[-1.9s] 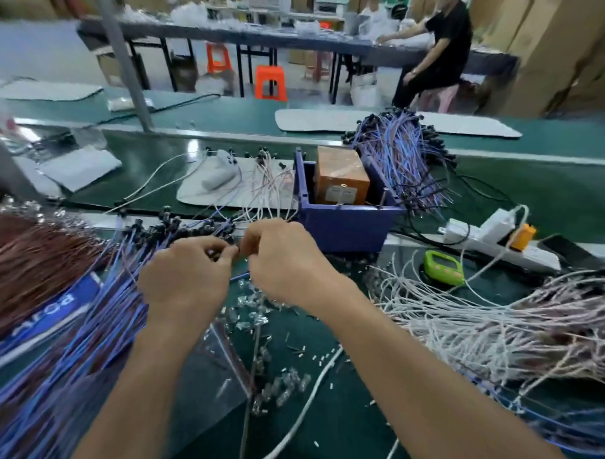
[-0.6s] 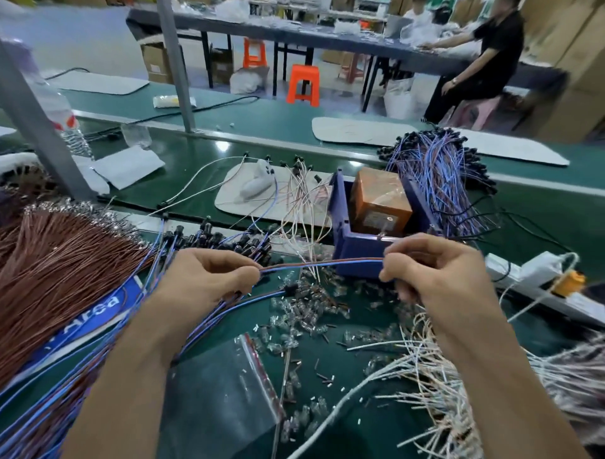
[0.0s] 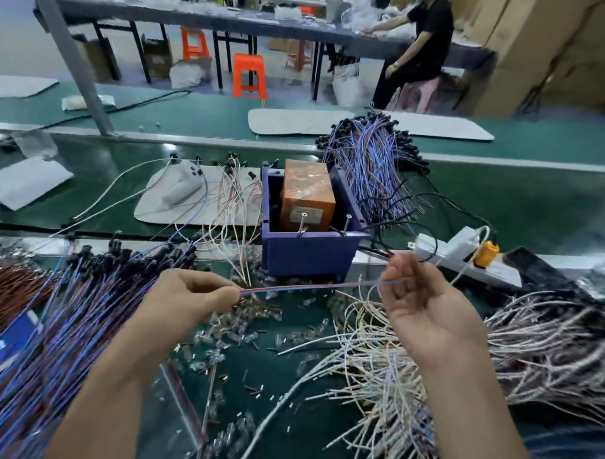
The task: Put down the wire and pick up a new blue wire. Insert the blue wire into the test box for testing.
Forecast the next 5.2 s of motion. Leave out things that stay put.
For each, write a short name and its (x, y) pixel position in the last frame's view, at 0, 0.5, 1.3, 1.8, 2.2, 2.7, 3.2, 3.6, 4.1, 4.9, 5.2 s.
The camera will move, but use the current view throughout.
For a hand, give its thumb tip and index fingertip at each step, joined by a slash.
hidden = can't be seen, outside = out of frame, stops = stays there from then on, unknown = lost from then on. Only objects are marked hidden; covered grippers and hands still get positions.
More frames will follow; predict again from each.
blue and brown wire with black socket: (317, 287) (302, 342) (290, 367) (293, 350) (303, 330) (308, 323) (313, 324) (310, 325) (315, 327) (317, 327) (323, 330)
left hand: (240, 291)/(241, 290) (221, 260)/(229, 267) (303, 286)/(302, 281) (281, 285)/(295, 269) (288, 244)/(291, 235) (296, 248)/(304, 252) (301, 249)/(308, 241) (301, 249)/(307, 238) (294, 250)/(300, 240) (291, 251)/(296, 258) (299, 252)/(305, 250)
right hand: (415, 259)/(405, 255) (371, 269)/(356, 280) (285, 310)/(296, 305) (323, 284)/(329, 285) (340, 262)/(347, 267) (343, 260)/(346, 264) (348, 260)/(346, 262) (339, 264)/(338, 266) (348, 264)/(350, 268) (351, 266)/(355, 270) (356, 276)/(364, 282)

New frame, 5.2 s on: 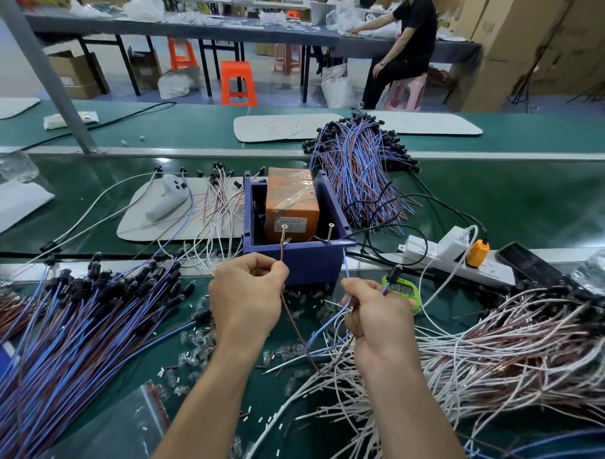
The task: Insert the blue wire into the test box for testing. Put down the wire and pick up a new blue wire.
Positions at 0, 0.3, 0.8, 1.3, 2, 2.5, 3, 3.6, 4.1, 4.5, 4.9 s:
blue and brown wire with black socket: (310, 344) (310, 346) (312, 342) (313, 344) (317, 373) (282, 395) (283, 411) (286, 411) (295, 417) (298, 420) (295, 423)
left hand: (282, 264)/(288, 263) (282, 263)/(288, 263) (282, 263)/(288, 271) (281, 262)/(286, 268) (261, 284)/(260, 289) (279, 304)/(288, 293) (289, 291)/(287, 311) (286, 294)/(286, 312) (302, 295)/(299, 333) (296, 290)/(288, 338) (294, 284)/(275, 332)
right hand: (343, 285)/(350, 292) (345, 286)/(349, 292) (332, 270)/(337, 277) (336, 270)/(338, 275) (309, 300)/(307, 307) (279, 317)/(270, 326) (285, 318)/(270, 320) (292, 319)/(279, 314) (280, 328)/(275, 349) (280, 324)/(267, 340) (280, 318)/(280, 344)

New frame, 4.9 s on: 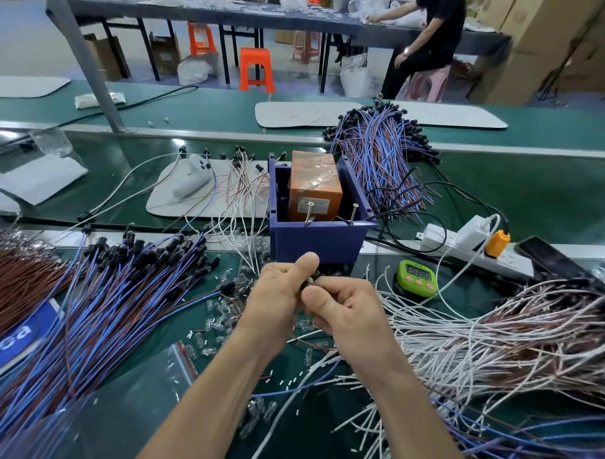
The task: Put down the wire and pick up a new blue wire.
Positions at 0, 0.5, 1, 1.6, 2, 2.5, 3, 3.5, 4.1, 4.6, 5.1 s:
blue and brown wire with black socket: (317, 382) (327, 385) (323, 388) (332, 404) (344, 411) (337, 400) (332, 395) (326, 354) (323, 347) (324, 348) (327, 349)
left hand: (318, 257)/(298, 302) (323, 261)/(304, 296) (317, 267)/(292, 297) (302, 240)/(275, 283) (348, 282)/(345, 282) (248, 282)/(261, 274) (250, 278)/(254, 274) (292, 295)/(295, 282) (302, 295)/(304, 285) (306, 295)/(305, 294) (300, 282)/(300, 289)
right hand: (305, 287)/(304, 312) (309, 285)/(305, 312) (309, 295)/(316, 323) (318, 295)/(321, 317) (351, 305)/(347, 320) (323, 292)/(322, 312) (302, 281)/(294, 295) (303, 306)/(296, 295) (302, 306)/(295, 289) (300, 304)/(291, 289) (299, 301)/(293, 285)

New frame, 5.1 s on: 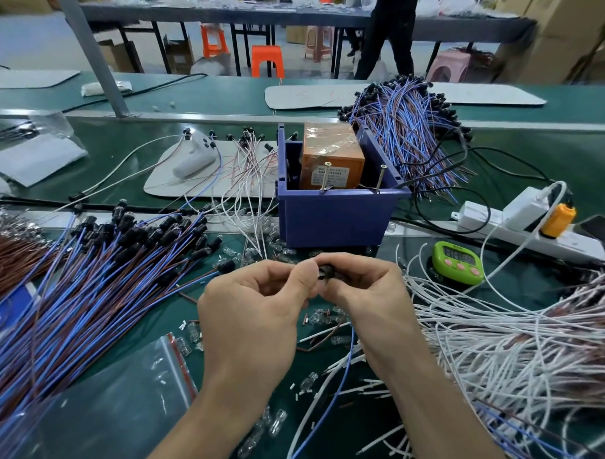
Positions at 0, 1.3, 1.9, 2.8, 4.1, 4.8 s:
blue and brown wire with black socket: (352, 345) (358, 342) (356, 342) (362, 366) (353, 351) (350, 351)
small clear glass bulb: (319, 273) (316, 263) hidden hidden (310, 262) (315, 264)
left hand: (315, 257)/(316, 265) (309, 259)/(308, 245) (325, 279)/(327, 261) (315, 271)/(314, 256) (305, 259)/(301, 252) (309, 270)/(304, 257)
right hand: (314, 285)/(307, 263) (324, 281)/(321, 260) (325, 288)/(311, 264) (313, 287)/(305, 268) (320, 289)/(312, 273) (317, 293)/(310, 276)

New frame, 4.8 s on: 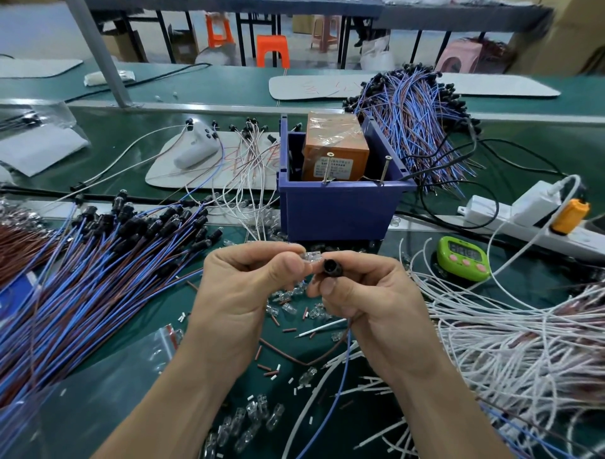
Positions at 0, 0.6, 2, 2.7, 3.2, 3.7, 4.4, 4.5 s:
blue and brown wire with black socket: (348, 345) (357, 366) (375, 280) (348, 306) (324, 316) (336, 303) (359, 379) (364, 389)
small clear glass bulb: (313, 256) (313, 276) hidden hidden hidden hidden hidden hidden
left hand: (306, 262)/(302, 249) (320, 280)/(315, 259) (274, 300)/(290, 304) (227, 260)/(244, 278) (228, 266)/(241, 270) (195, 226)/(215, 196) (316, 214)/(337, 223) (334, 229)/(354, 234)
right hand: (315, 286)/(308, 269) (311, 284)/(305, 263) (518, 185)/(510, 184) (447, 282)/(458, 258) (366, 311)/(355, 311) (411, 269)/(403, 277) (397, 236)/(392, 247) (399, 227)/(391, 241)

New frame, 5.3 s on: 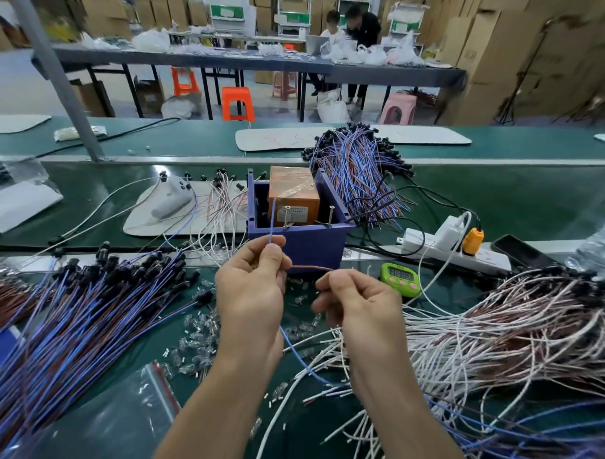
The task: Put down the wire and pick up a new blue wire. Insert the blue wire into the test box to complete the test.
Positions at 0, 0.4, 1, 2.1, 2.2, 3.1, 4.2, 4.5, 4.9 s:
blue and brown wire with black socket: (326, 382) (332, 377) (347, 371) (335, 365) (341, 365) (369, 325) stops
left hand: (275, 248)/(284, 242) (273, 261)/(278, 251) (282, 265)/(296, 261) (297, 287)/(304, 274) (300, 285)/(307, 272) (254, 246)/(262, 259) (259, 248)/(266, 262) (262, 246)/(269, 259) (270, 246)/(278, 257)
right hand: (330, 271)/(313, 283) (339, 269)/(326, 283) (369, 252)/(353, 267) (317, 307)/(308, 308) (311, 312)/(303, 314) (387, 247)/(389, 255) (372, 257)/(373, 266) stops

